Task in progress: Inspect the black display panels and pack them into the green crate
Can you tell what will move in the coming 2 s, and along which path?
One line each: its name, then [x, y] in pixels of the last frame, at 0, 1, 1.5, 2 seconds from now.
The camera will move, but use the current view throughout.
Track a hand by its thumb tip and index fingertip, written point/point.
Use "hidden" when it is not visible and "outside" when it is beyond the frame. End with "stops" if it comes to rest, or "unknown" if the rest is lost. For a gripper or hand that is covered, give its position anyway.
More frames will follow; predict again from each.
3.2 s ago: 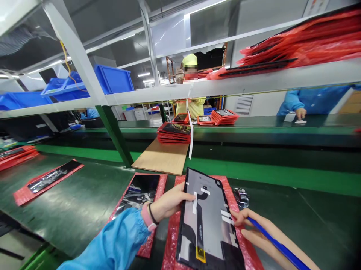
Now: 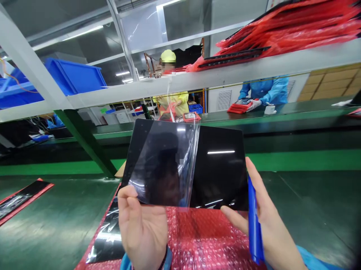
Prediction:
black display panel: [187, 165] [199, 193] [191, 202] [209, 215]
blue pen: [254, 219] [352, 253] [319, 234] [298, 222]
left hand: [129, 194]/[135, 190] [133, 171]/[135, 170] [136, 168]/[136, 169] [152, 168]/[154, 175]
right hand: [224, 198]/[247, 159] [258, 202]/[256, 227] unknown

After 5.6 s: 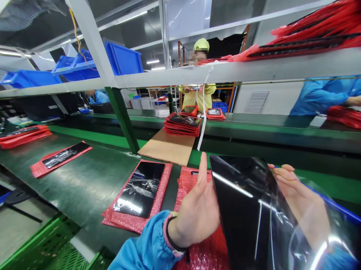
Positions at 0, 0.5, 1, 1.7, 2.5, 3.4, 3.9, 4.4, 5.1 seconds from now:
black display panel: [257, 221] [250, 219] [250, 222] [223, 226] [210, 228] [140, 192] stops
black display panel: hidden hidden hidden hidden hidden [220, 223] [220, 223] [220, 223] [229, 220]
red bubble-wrap sleeve: [206, 229] [206, 229] [206, 229] [206, 229] [214, 234] [143, 196] [141, 193] stops
blue pen: hidden hidden hidden hidden [272, 194] [311, 203] [284, 238] [267, 231] [311, 247]
left hand: [206, 172]/[208, 153] [204, 168]/[217, 152] [203, 163]/[217, 152] [182, 196]/[180, 192] [187, 190]/[186, 184] [139, 168]/[142, 168] [140, 163]/[139, 160] [193, 208]/[192, 198] [213, 200]/[215, 189]

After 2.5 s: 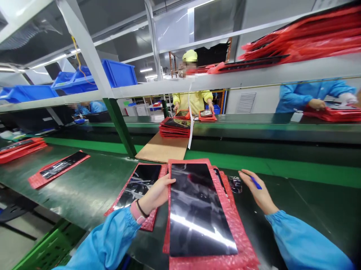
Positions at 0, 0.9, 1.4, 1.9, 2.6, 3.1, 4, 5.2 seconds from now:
black display panel: [197, 208] [139, 192] [137, 188] [141, 184] stops
black display panel: hidden [209, 207] [209, 207] [209, 207] [215, 203] [218, 171] [213, 170] [235, 182]
red bubble-wrap sleeve: [204, 216] [142, 196] [140, 193] [142, 186] stops
blue pen: [254, 181] [281, 183] [255, 209] [245, 207] [271, 211] [285, 187] [283, 186] hidden
left hand: [179, 181]/[179, 178] [137, 170]/[140, 170] [138, 165]/[137, 162] [185, 196]/[184, 188] [201, 187]/[203, 178] [195, 162]/[194, 149] [197, 162]/[190, 147] [221, 223]/[246, 208]
right hand: [242, 171]/[242, 170] [271, 166]/[257, 168] [221, 200]/[228, 207] [222, 205]/[233, 214] [237, 190]/[237, 194] [247, 166]/[237, 162] [243, 166]/[239, 165] unknown

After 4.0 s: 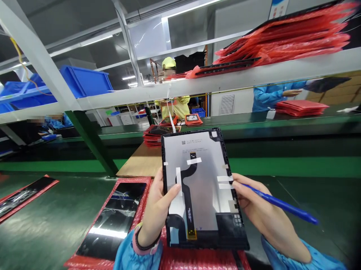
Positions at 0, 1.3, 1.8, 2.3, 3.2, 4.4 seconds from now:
black display panel: [200, 187] [225, 205] [243, 211] [214, 187] [179, 171] [178, 199]
blue pen: [278, 202] hidden hidden [297, 216] [262, 234] [297, 251]
left hand: [180, 181]/[172, 161] outside/[243, 263] [166, 194]/[170, 199] [148, 173]/[151, 171] [123, 183]/[127, 180] unknown

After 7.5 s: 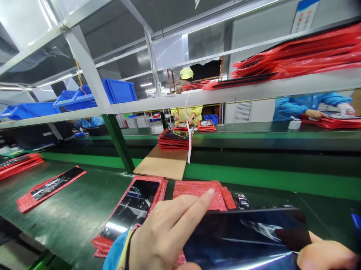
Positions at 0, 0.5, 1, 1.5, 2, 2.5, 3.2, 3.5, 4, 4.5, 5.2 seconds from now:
black display panel: [245, 241] [246, 227] [248, 221] [230, 218] [226, 219] [227, 224] [228, 224] [229, 227] [210, 235] [192, 235] [135, 216]
red bubble-wrap sleeve: [200, 204] [200, 204] [200, 204] [200, 204] [200, 204] [200, 204] [200, 204] [200, 204] [200, 204] [199, 260] [136, 226]
blue pen: hidden [312, 212] [296, 205] [300, 205] [288, 198] [284, 196] [281, 194] [273, 194] [233, 194] [251, 198] [257, 199]
left hand: outside/[211, 197] [199, 225]/[204, 182] [228, 264]/[227, 200] [220, 242]/[205, 176] [194, 194]/[194, 167] [189, 186]/[190, 166] [190, 182]/[193, 163] [192, 178]/[190, 162] [172, 209]/[169, 201] [182, 219]/[179, 210] [130, 208]/[133, 198]

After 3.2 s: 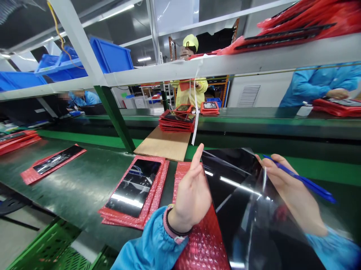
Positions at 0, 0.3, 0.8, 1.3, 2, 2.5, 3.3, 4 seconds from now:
black display panel: [251, 210] [252, 214] [216, 213] [198, 213] [138, 193] [133, 187] [136, 186] [139, 186]
red bubble-wrap sleeve: [202, 225] [202, 225] [202, 225] [208, 230] [140, 200] [136, 192] [139, 192] [142, 191]
blue pen: [299, 178] [292, 178] [239, 176] [253, 180] [259, 181] [300, 196] [255, 215] [262, 211]
left hand: [200, 164]/[202, 143] [202, 159]/[198, 143] [176, 188]/[172, 180] [186, 197]/[182, 189] [133, 185]/[136, 176] [128, 175]/[130, 174] unknown
right hand: [263, 167]/[273, 157] [256, 165]/[263, 155] [222, 170]/[226, 169] [246, 171]/[246, 168] [248, 172]/[246, 171] [268, 171]/[258, 171] [228, 213]/[241, 224] [231, 198]/[240, 213]

